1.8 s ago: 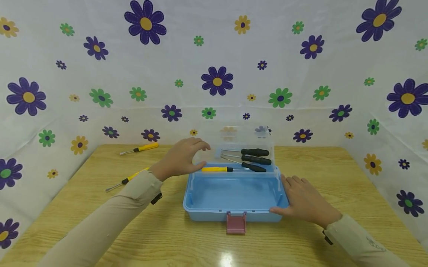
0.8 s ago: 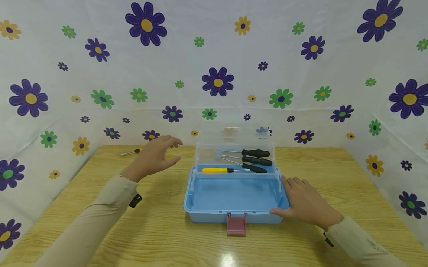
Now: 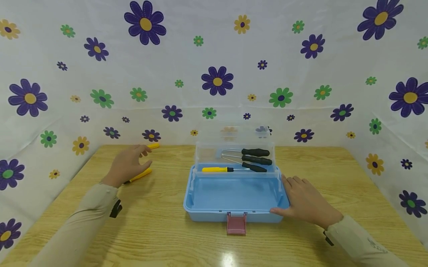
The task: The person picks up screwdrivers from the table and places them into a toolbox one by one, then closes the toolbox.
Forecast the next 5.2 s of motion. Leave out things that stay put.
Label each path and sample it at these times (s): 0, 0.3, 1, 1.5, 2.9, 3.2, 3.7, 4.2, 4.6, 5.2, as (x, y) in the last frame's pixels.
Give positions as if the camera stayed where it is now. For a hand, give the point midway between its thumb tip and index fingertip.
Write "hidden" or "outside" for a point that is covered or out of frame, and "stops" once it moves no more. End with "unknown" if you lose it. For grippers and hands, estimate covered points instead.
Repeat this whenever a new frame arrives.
left hand: (149, 156) (147, 159) (145, 165) (145, 169) (146, 173) (145, 176) (142, 178) (139, 180) (132, 185) (132, 182)

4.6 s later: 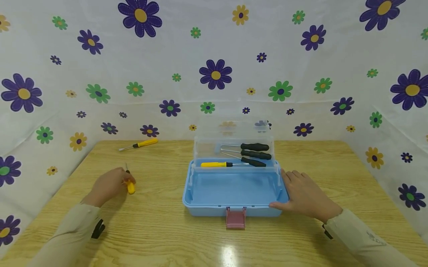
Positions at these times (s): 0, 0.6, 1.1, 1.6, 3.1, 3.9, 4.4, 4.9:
yellow-handled screwdriver: (129, 179) (129, 177) (127, 177) (127, 176) (129, 173) (131, 161) (136, 158) (143, 155)
left hand: (131, 181) (131, 178) (127, 181) (122, 181) (120, 180) (125, 168) (130, 163) (136, 159)

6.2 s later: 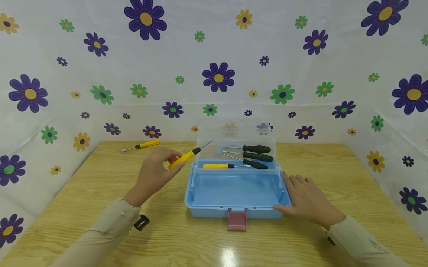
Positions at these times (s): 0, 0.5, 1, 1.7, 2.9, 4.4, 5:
yellow-handled screwdriver: (191, 154) (197, 158) (205, 155) (214, 155) (223, 159) (229, 160) (229, 160)
left hand: (179, 159) (185, 161) (191, 158) (200, 154) (207, 155) (213, 158) (212, 158)

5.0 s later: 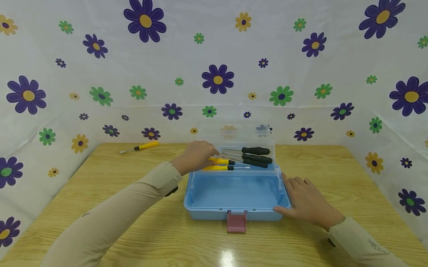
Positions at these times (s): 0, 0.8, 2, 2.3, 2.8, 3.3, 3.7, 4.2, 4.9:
left hand: (211, 159) (209, 153) (176, 136) (163, 134) (151, 137) (150, 140) stops

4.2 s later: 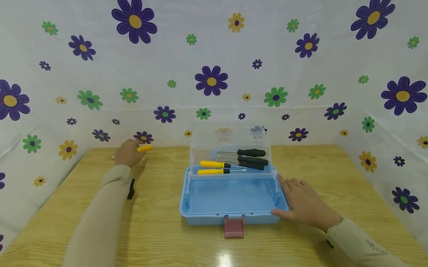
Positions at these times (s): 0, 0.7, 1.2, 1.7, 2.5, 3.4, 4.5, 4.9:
yellow-handled screwdriver: (133, 151) (134, 151) (134, 151) (133, 151) (133, 154) (129, 158) (127, 158) (125, 159)
left hand: (142, 147) (144, 146) (145, 148) (144, 148) (145, 151) (133, 159) (134, 160) (130, 160)

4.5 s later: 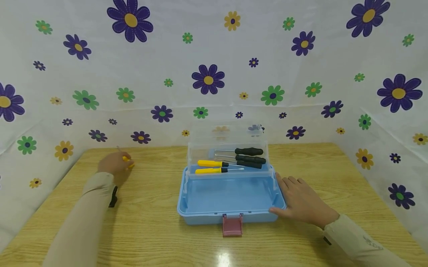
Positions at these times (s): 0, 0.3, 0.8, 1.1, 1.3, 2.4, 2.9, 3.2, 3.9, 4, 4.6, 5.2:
yellow-handled screwdriver: (124, 157) (122, 158) (119, 156) (121, 156) (118, 158) (115, 159) (115, 160) (116, 161) (119, 162) (119, 162) (121, 161) (123, 159)
left hand: (132, 159) (128, 159) (125, 158) (123, 163) (119, 165) (108, 168) (107, 171) (108, 169) (110, 169) (111, 169) (111, 167) (113, 164)

